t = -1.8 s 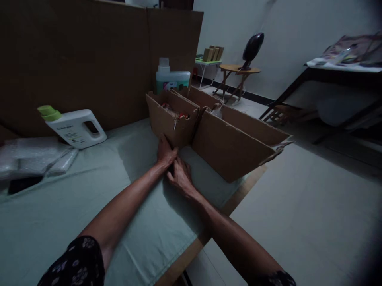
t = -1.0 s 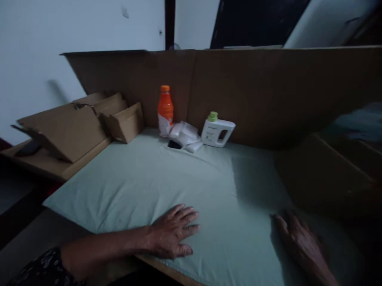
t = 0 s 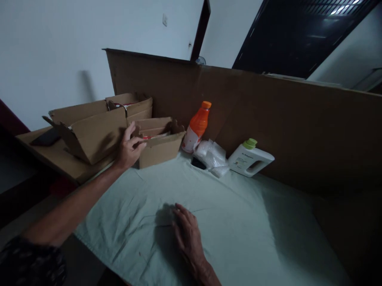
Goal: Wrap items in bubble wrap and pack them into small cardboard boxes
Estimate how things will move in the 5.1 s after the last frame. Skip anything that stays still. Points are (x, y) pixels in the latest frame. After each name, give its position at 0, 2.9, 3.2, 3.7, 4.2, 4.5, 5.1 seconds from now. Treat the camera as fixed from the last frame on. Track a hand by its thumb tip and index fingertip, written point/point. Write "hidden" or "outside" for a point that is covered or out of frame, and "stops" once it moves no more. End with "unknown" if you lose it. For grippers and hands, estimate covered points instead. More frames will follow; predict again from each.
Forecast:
small cardboard box with red packets: (158, 143) hidden (222, 216) (220, 194) (227, 183) stops
bubble wrap sheet: hidden (258, 155) (300, 248) (300, 248) (276, 240) (278, 285) outside
bubble wrap sheet: hidden hidden (285, 214) (285, 214) (285, 214) (285, 214) (265, 227)
right hand: (175, 223)/(171, 209) (266, 165)/(266, 157) (311, 272)/(309, 265) (240, 227)/(238, 212) (280, 249)/(269, 234) outside (270, 255)/(261, 250)

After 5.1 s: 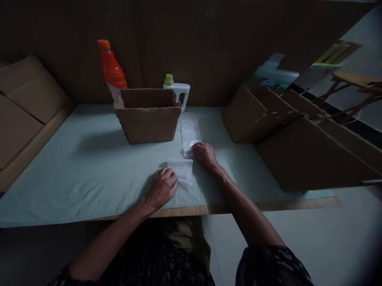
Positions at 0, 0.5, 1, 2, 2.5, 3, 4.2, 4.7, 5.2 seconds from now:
bubble wrap sheet: (180, 173) (149, 172) (153, 188) (188, 184) (185, 186) (185, 175) (184, 178) (182, 184) (177, 181)
bubble wrap sheet: (190, 137) (183, 167) (185, 163) (185, 163) (184, 170) (185, 166) (185, 172) (182, 180) (177, 181)
left hand: (175, 183)/(178, 182) (140, 187)/(144, 184) (144, 208)/(151, 206) (184, 206)/(191, 206) (187, 210)/(187, 196) (179, 196)/(177, 172) (176, 184)/(179, 176) (175, 187)/(177, 178) (172, 187)/(166, 175)
right hand: (194, 150)/(191, 151) (187, 182)/(185, 179) (159, 168)/(159, 165) (189, 163)/(186, 161) (201, 182)/(193, 177) (198, 185)/(194, 183) (189, 194)/(187, 186) (191, 193)/(188, 185) (183, 186)/(181, 179)

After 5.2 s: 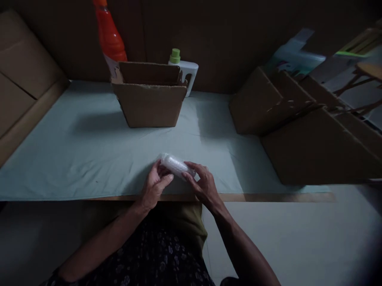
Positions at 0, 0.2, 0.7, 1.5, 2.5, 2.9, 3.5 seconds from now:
small cardboard box with red packets: (150, 95) (150, 95) (155, 94) (144, 151) (136, 155) (139, 153) (151, 149)
bubble wrap sheet: (177, 166) (172, 169) (182, 170) (226, 148) hidden hidden (128, 157)
bubble wrap sheet: (177, 166) (172, 169) (182, 170) (226, 148) hidden hidden (128, 157)
left hand: (171, 172)/(167, 159) (173, 172)/(170, 163) (145, 106)/(142, 82) (100, 172)/(108, 169) (97, 176)/(103, 174) (98, 175)/(103, 173) (116, 169)/(110, 155)
right hand: (183, 171)/(182, 164) (180, 175)/(180, 164) (188, 173)/(185, 174) (232, 150)/(231, 147) (111, 148)/(117, 152) (112, 155)/(111, 161) (170, 176)/(175, 163)

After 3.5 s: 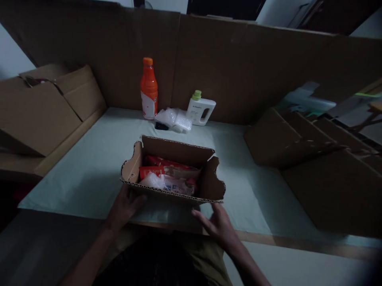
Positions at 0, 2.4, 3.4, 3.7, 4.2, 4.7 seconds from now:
small cardboard box with red packets: (173, 175) hidden hidden hidden (308, 184) (308, 184)
small cardboard box with white carton: (36, 115) (36, 115) (36, 115) (31, 114) (119, 153) (149, 173)
left hand: (142, 193)/(136, 177) (255, 220)/(265, 213) (74, 141)/(68, 132) (4, 110)/outside (69, 170)/(68, 171) (123, 193)/(122, 178)

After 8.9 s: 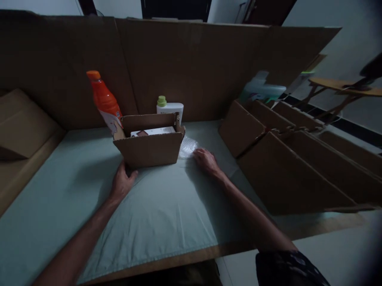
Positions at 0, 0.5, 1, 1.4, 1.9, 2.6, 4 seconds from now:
long bubble wrap strip: (194, 151) (202, 155) (197, 216) (148, 246) (148, 222) (148, 216) (140, 227)
left hand: (136, 169)/(130, 158) (136, 170)/(125, 159) (168, 221)/(170, 203) outside/(138, 285) (136, 243)/(136, 249) (135, 259)/(140, 237) (137, 236)/(138, 224)
right hand: (196, 158)/(192, 156) (221, 175)/(213, 171) (207, 218)/(195, 218) (172, 222)/(158, 224) (166, 246)/(165, 228) (158, 250)/(150, 246) (157, 241)/(153, 228)

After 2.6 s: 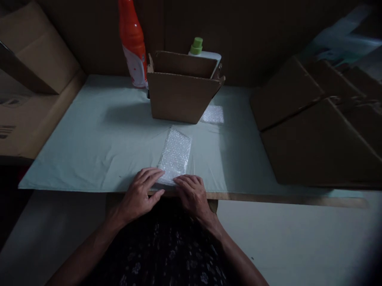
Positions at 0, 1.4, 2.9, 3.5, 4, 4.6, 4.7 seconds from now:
small cardboard box with white carton: (182, 89) (182, 89) (182, 89) (189, 88) (174, 121) (166, 136) (164, 139)
long bubble wrap strip: (175, 158) (167, 165) (162, 169) (194, 163) (224, 175) (123, 106) (111, 115)
left hand: (161, 185)/(165, 173) (161, 173)/(162, 165) (163, 167)/(163, 161) (168, 87)/(172, 72) (149, 130)/(156, 129) (127, 150)/(121, 139) (127, 153)/(120, 140)
right hand: (178, 185)/(172, 181) (177, 179)/(176, 170) (172, 183)/(172, 166) (201, 170)/(197, 164) (236, 177)/(224, 171) (146, 99)/(148, 100) (133, 107)/(134, 111)

